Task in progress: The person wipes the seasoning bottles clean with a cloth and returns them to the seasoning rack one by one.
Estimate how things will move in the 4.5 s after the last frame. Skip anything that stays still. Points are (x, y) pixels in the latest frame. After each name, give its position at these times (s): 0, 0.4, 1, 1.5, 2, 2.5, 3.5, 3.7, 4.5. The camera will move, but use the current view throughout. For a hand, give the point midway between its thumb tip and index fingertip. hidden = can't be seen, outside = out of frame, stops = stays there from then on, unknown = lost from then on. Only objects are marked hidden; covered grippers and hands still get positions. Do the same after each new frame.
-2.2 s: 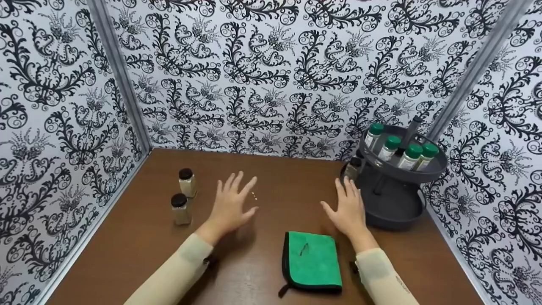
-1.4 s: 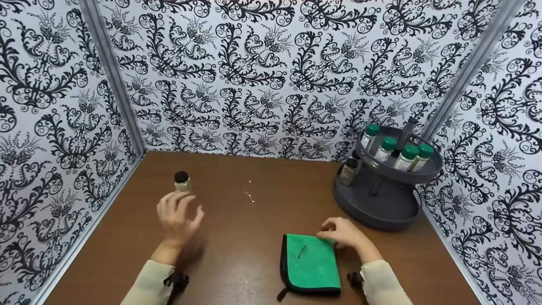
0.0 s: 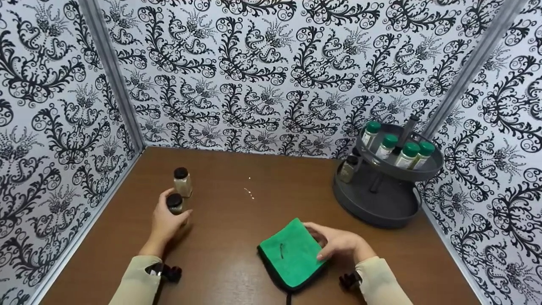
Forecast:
green cloth with black trim: (293, 254) (293, 255) (291, 252) (293, 245) (297, 234) (307, 213) (304, 197) (301, 200) (293, 202)
black-capped glass seasoning bottle: (176, 207) (176, 207) (176, 207) (175, 207) (176, 208) (190, 206) (260, 192) (263, 196) (271, 200)
left hand: (183, 202) (184, 202) (183, 202) (181, 204) (181, 209) (198, 209) (267, 197) (270, 201) (276, 205)
right hand: (308, 244) (301, 248) (299, 242) (302, 235) (307, 227) (318, 210) (316, 196) (312, 195) (300, 199)

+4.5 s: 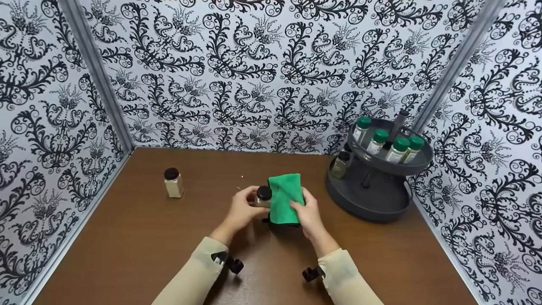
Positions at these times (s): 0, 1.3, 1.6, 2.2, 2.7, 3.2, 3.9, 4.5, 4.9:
green cloth with black trim: (285, 199) (277, 210) (285, 200) (277, 213) (281, 196) stops
right hand: (293, 197) (280, 203) (289, 196) (281, 204) (285, 197) stops

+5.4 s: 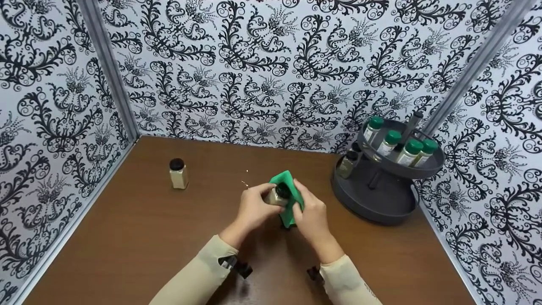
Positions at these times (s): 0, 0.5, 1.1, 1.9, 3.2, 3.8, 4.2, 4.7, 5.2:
green cloth with black trim: (290, 197) (287, 195) (280, 188) (287, 191) (286, 199) (286, 205) (278, 214) (272, 222) (285, 206)
right hand: (296, 193) (295, 197) (291, 198) (296, 197) (294, 196) (296, 195) (289, 199) (284, 205) (293, 197)

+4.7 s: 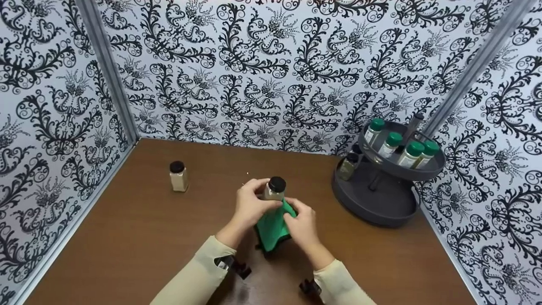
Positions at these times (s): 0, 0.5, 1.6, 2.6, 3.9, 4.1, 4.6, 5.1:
green cloth with black trim: (274, 225) (286, 208) (276, 224) (295, 196) (280, 218) (294, 200) (280, 220) (283, 215)
right hand: (285, 207) (295, 199) (286, 205) (300, 193) (288, 202) (298, 194) (288, 204) (289, 204)

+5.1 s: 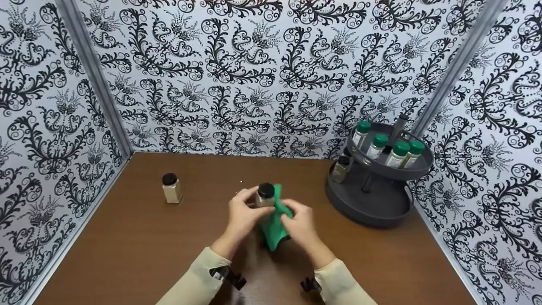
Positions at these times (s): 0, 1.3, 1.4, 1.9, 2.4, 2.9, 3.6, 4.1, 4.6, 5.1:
green cloth with black trim: (275, 221) (283, 209) (276, 220) (286, 204) (280, 217) (271, 224) (272, 223) (276, 222) (300, 200) (301, 199)
black-capped glass seasoning bottle: (265, 197) (268, 199) (265, 197) (270, 200) (269, 199) (266, 197) (264, 196) (263, 196) (255, 197) (252, 205)
left hand: (272, 200) (274, 201) (271, 199) (276, 202) (275, 201) (273, 199) (270, 198) (269, 198) (261, 201) (257, 209)
right hand: (281, 210) (287, 204) (282, 209) (291, 200) (286, 206) (281, 208) (280, 211) (283, 208) (311, 192) (316, 192)

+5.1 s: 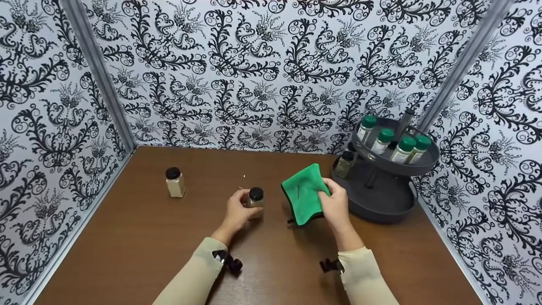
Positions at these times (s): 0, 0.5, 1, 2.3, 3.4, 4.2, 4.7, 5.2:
green cloth with black trim: (305, 194) (301, 195) (300, 197) (292, 203) (288, 203) (283, 213) (287, 210) (288, 201)
black-capped glass seasoning bottle: (255, 200) (256, 201) (257, 202) (260, 205) (273, 201) stops
left hand: (260, 204) (260, 205) (260, 202) (260, 210) (276, 205) stops
right hand: (319, 187) (317, 189) (314, 189) (304, 195) (292, 198) (287, 205) (291, 203) (293, 198)

